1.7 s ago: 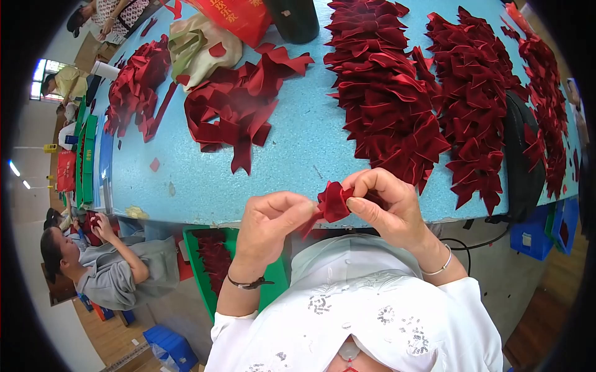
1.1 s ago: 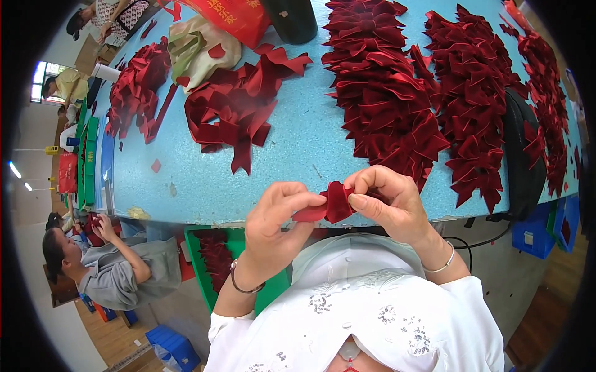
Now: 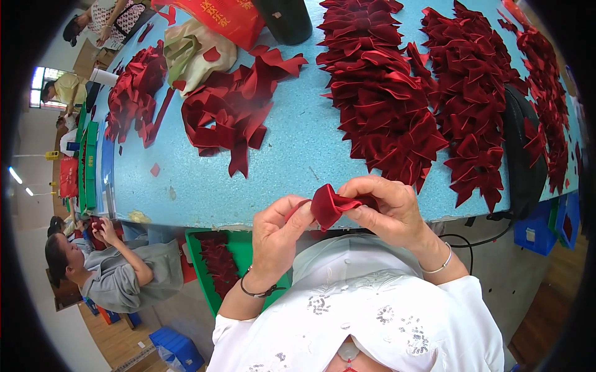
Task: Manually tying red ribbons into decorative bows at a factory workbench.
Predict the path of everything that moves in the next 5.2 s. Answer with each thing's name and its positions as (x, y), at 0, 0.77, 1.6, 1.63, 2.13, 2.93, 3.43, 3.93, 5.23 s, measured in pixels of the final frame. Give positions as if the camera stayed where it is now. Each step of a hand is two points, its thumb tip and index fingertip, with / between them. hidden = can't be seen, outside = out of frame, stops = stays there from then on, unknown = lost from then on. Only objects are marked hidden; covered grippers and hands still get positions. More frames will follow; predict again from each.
red velvet ribbon bow: (327, 206) (336, 205) (339, 211) (339, 211) (339, 215) (333, 207) (336, 206) (337, 205) (349, 197)
left hand: (310, 207)/(318, 206) (317, 218)/(317, 214) (322, 222)/(316, 212) (323, 222)/(316, 212) (314, 211)/(315, 204) (322, 207)/(309, 192) (327, 209)/(313, 191) (320, 207)/(314, 191) (336, 207)/(318, 187)
right hand: (349, 212)/(344, 194) (361, 208)/(357, 195) (361, 206)/(361, 202) (361, 207)/(360, 202) (361, 213)/(359, 196) (357, 211)/(348, 198) (353, 207)/(352, 200) (351, 204)/(346, 194) (355, 189)/(355, 176)

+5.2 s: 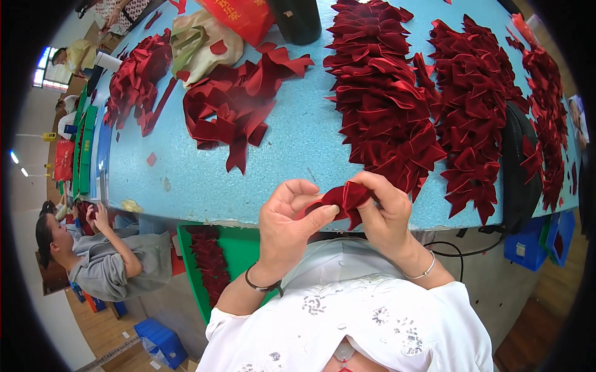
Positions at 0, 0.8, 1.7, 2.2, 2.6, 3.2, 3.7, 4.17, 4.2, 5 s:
red velvet ribbon bow: (346, 200) (340, 198) (368, 191) (365, 193) (376, 202) (379, 210) (361, 205) (356, 205) (357, 205) (348, 213)
left hand: (332, 209)/(316, 188) (334, 212)/(313, 189) (349, 218)/(347, 197) (344, 226)/(344, 209) (354, 251)/(375, 241) (353, 219)/(353, 202) (338, 210)/(317, 197) (329, 205)/(292, 210) (329, 205)/(291, 207) (319, 207)/(287, 213)
right hand: (352, 193)/(353, 180) (350, 191)/(351, 172) (380, 174)/(355, 166) (368, 186)/(365, 166) (381, 185)/(384, 177) (383, 209)/(388, 189) (374, 193)/(377, 189) (370, 196)/(373, 186) (370, 197)/(372, 185) (355, 208)/(356, 200)

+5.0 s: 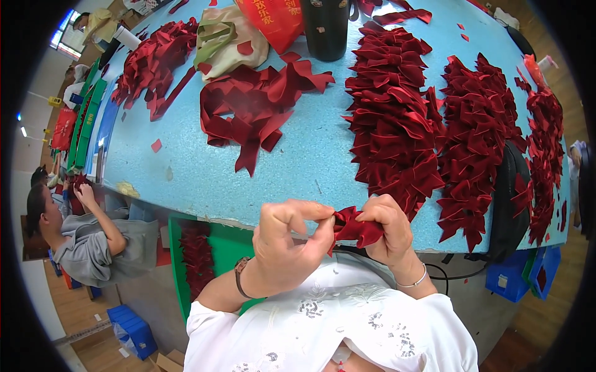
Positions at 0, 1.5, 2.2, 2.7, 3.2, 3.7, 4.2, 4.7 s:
red velvet ribbon bow: (353, 227) (351, 228) (357, 235) (359, 238) (348, 238) (351, 233) (357, 230) (366, 234)
left hand: (326, 218)/(300, 219) (315, 238)/(329, 232) (335, 242)/(341, 223) (337, 240)/(341, 222) (324, 232)/(313, 218) (333, 238)/(338, 211) (338, 231)/(339, 209) (346, 236)/(344, 219)
right hand: (357, 223)/(361, 216) (365, 217)/(367, 211) (369, 218)/(371, 213) (365, 226)/(371, 220) (355, 234)/(364, 224) (359, 229)/(369, 223) (372, 221)/(376, 214) (368, 224)/(374, 215)

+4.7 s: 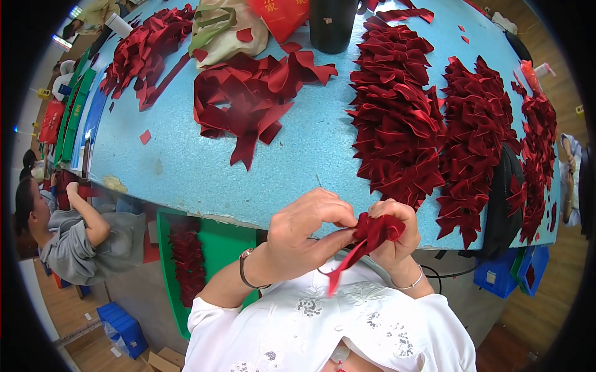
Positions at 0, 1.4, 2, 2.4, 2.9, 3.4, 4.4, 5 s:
red velvet ribbon bow: (372, 232) (365, 230) (355, 231) (357, 222) (365, 224) (363, 217) (371, 218) (375, 201)
left hand: (352, 234)/(353, 217) (351, 221)/(353, 207) (351, 222)/(346, 196) (352, 204)/(362, 185) (358, 211)/(351, 188) (358, 203)/(357, 190) (378, 200)/(380, 196) (356, 185)/(358, 183)
right hand: (374, 221)/(380, 213) (363, 227)/(376, 221) (357, 237)/(367, 227) (361, 225)/(370, 218) (371, 221)/(385, 212) (372, 220)/(385, 210) (380, 229)/(385, 224) (400, 198)/(390, 186)

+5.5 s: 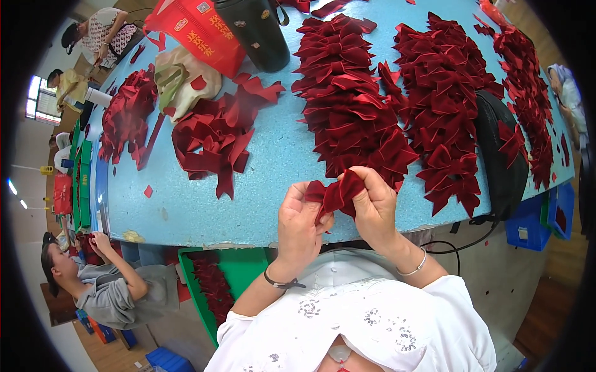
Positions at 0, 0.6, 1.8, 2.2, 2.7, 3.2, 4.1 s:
red velvet ribbon bow: (334, 196) (334, 191) (326, 194) (323, 196) (315, 199) stops
left hand: (317, 191)/(319, 187) (313, 182)/(315, 178) (299, 188)/(300, 175) (302, 187)/(299, 179) (288, 185)/(289, 182) (278, 187)/(283, 181) (281, 190)/(290, 189)
right hand: (350, 180)/(346, 174) (350, 175)/(346, 171) (343, 177)/(341, 170) (335, 176)/(330, 177) (330, 181)/(327, 181) (336, 180)/(334, 175) (331, 180)/(330, 175)

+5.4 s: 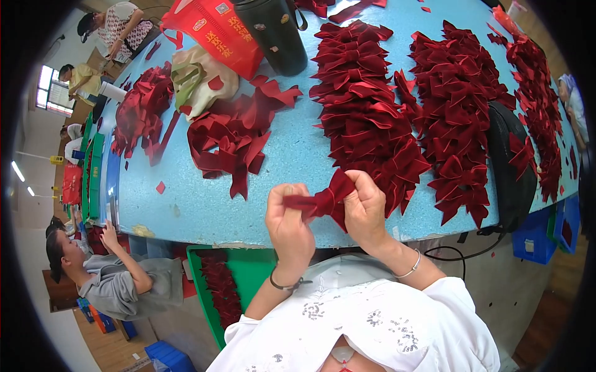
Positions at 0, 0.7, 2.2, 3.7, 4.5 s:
red velvet ribbon bow: (324, 202) (317, 196) (319, 214) (330, 202) (328, 217)
left hand: (293, 193)/(294, 194) (295, 185)/(293, 177) (274, 202)/(312, 206) (307, 204)/(301, 181) (322, 220)/(325, 208)
right hand: (342, 181)/(338, 178) (352, 191)/(347, 177) (331, 190)/(328, 190) (336, 194)/(339, 192) (329, 213)/(328, 205)

